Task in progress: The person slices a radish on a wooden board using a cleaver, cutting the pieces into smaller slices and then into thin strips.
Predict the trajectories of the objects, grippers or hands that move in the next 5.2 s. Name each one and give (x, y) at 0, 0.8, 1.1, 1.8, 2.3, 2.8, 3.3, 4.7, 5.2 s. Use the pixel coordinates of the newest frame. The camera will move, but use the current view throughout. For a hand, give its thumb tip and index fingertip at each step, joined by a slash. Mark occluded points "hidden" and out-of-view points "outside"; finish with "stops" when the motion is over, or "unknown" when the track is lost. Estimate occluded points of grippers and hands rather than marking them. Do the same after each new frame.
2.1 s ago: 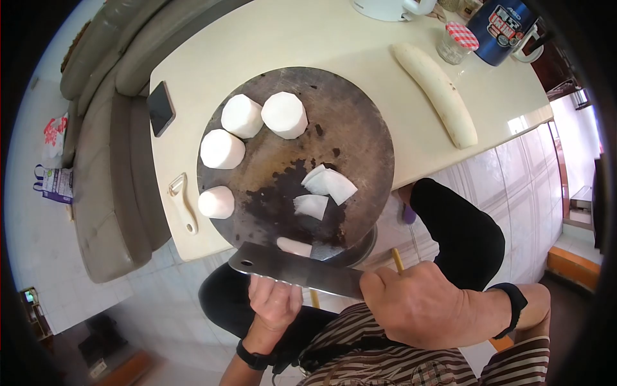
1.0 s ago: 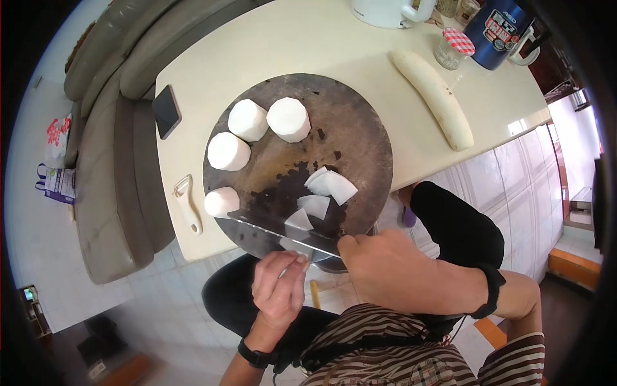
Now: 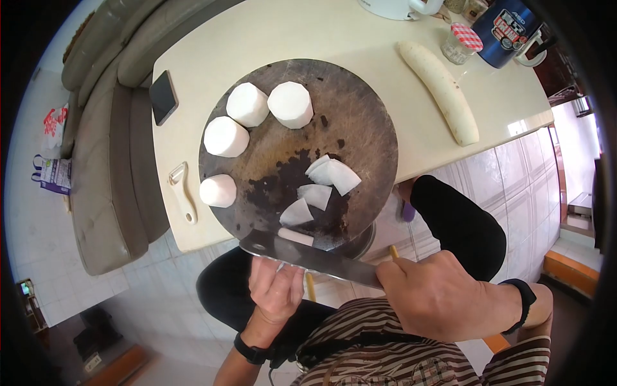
steel cleaver: (310, 259) (303, 260) (294, 236) (331, 195) (301, 248) (308, 260) (318, 216) (308, 262) (296, 258)
thin fan-shaped radish slice: (296, 213) (296, 213) (296, 213) (308, 180) (310, 172) stops
left hand: (292, 264)/(294, 262) (291, 265)/(295, 257) (301, 257)/(299, 255) (303, 255)/(289, 239) (302, 258)/(294, 251) (292, 258)/(296, 249) (296, 242)/(293, 220) (286, 269)/(287, 255) (284, 270)/(286, 259)
right hand: (401, 295)/(400, 284) (384, 296)/(386, 285) (374, 274)/(373, 261) (392, 239)/(395, 231) (394, 293)/(394, 284) (396, 300)/(393, 289) (394, 269)/(399, 256) (385, 296)/(390, 288) (375, 293)/(377, 278)

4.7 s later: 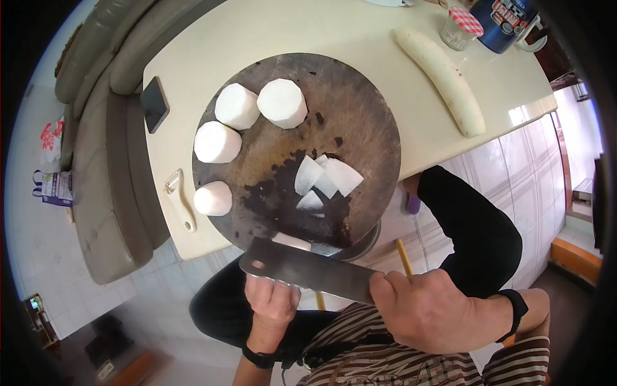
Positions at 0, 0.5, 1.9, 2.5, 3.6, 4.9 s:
steel cleaver: (308, 270) (296, 267) (284, 267) (274, 238) (267, 255) (268, 248)
left hand: (288, 275)/(287, 262) (286, 276)/(287, 266) (287, 272)/(292, 263) (293, 261)/(294, 257) (287, 266)/(289, 262) (291, 263)/(292, 261)
right hand: (390, 303)/(395, 295) (380, 300)/(381, 285) (369, 297)/(367, 287) (355, 271)/(354, 261) (345, 286)/(341, 272) (349, 275)/(344, 266)

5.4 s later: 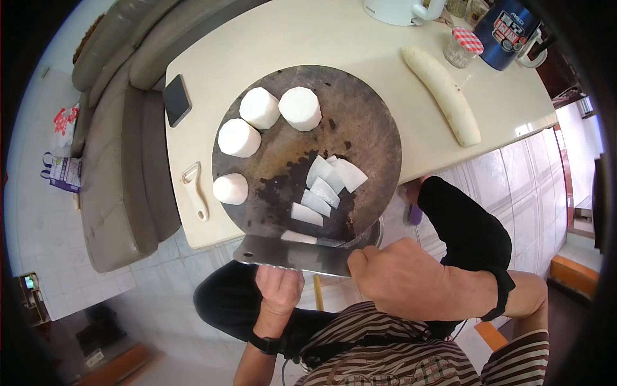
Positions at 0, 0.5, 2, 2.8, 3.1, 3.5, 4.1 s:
steel cleaver: (294, 256) (283, 252) (278, 254) (283, 255) (285, 258) (283, 259) (279, 223)
right hand: (375, 280)/(374, 268) (357, 281)/(354, 268) (352, 283)/(347, 266) (359, 275)/(362, 266) (362, 276)/(363, 267) (361, 285)/(359, 270) (351, 256)/(350, 245)

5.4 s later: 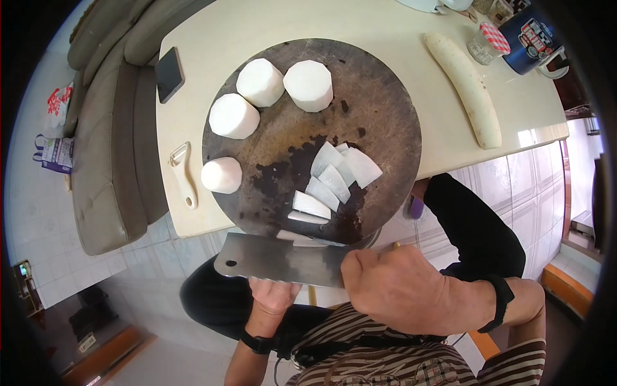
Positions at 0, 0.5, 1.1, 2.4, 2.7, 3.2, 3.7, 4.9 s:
steel cleaver: (281, 261) (284, 223) (293, 219) (288, 250) (294, 245) (290, 250) (287, 261) (277, 245)
left hand: (289, 266)/(291, 257) (296, 248)/(296, 245) (288, 245)/(289, 242) (289, 261)/(290, 257) (289, 259)/(289, 251) (287, 256)/(289, 253) (293, 261)/(292, 252) (290, 256)/(287, 254)
right hand: (370, 285)/(370, 273) (361, 257)/(363, 247) (369, 250)/(379, 244) (374, 285)/(377, 274) (375, 277)/(377, 270) (376, 287)/(373, 275) (373, 292)/(369, 273) (366, 289)/(365, 277)

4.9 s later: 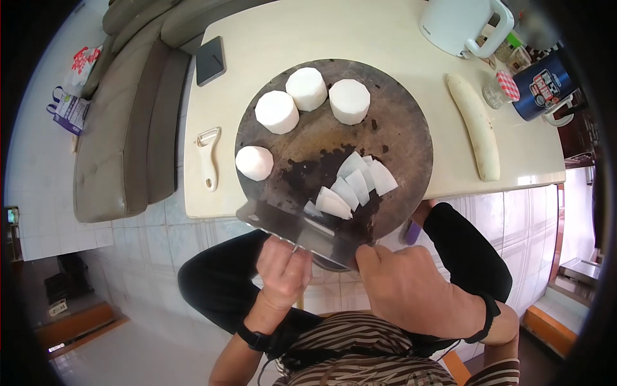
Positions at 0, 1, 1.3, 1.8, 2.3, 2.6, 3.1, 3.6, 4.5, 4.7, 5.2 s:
steel cleaver: (301, 233) (283, 228) (297, 219) (300, 232) (302, 232) (303, 232) (308, 232) (314, 229) (317, 217) stops
left hand: (304, 249)/(303, 245) (302, 252)/(304, 241) (308, 243)/(309, 238) (306, 247)/(307, 240) (307, 247)/(306, 241) (308, 245)/(307, 240) (309, 244)/(309, 235) (310, 240)/(308, 234) (307, 237)/(313, 229) (302, 232)/(306, 221) (303, 226)/(301, 222)
right hand: (376, 282)/(377, 270) (348, 278)/(343, 264) (362, 262)/(364, 252) (373, 274)/(376, 265) (369, 279)/(370, 268) (373, 279)/(372, 267) (378, 277)/(378, 266) (378, 277)/(379, 267) (384, 267)/(384, 256) (381, 270)/(382, 259) (377, 277)/(380, 264)

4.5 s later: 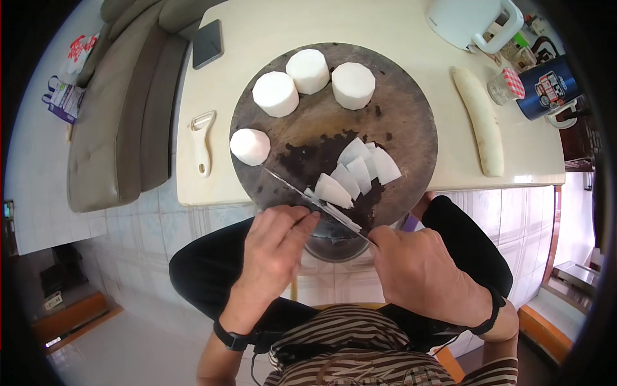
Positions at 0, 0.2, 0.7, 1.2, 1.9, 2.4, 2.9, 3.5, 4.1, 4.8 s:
steel cleaver: (316, 206) (316, 207) (316, 210) (306, 220) (310, 213) (314, 214) (313, 205) (319, 202) (313, 221) (311, 227)
left hand: (304, 227)/(311, 219) (299, 222)/(304, 210) (300, 216)/(299, 211) (298, 218)/(297, 213) (300, 214)/(298, 214) (299, 215)/(299, 213) (298, 214)/(296, 211) (297, 224)/(309, 209) (291, 241)/(301, 224) (291, 243)/(299, 230)
right hand: (385, 261)/(386, 249) (382, 264)/(384, 253) (378, 271)/(381, 257) (366, 282)/(369, 268) (370, 276)/(376, 261) (371, 274)/(371, 261) (370, 261)/(368, 250) (370, 255)/(378, 250) (376, 273)/(379, 263) (379, 285)/(380, 265)

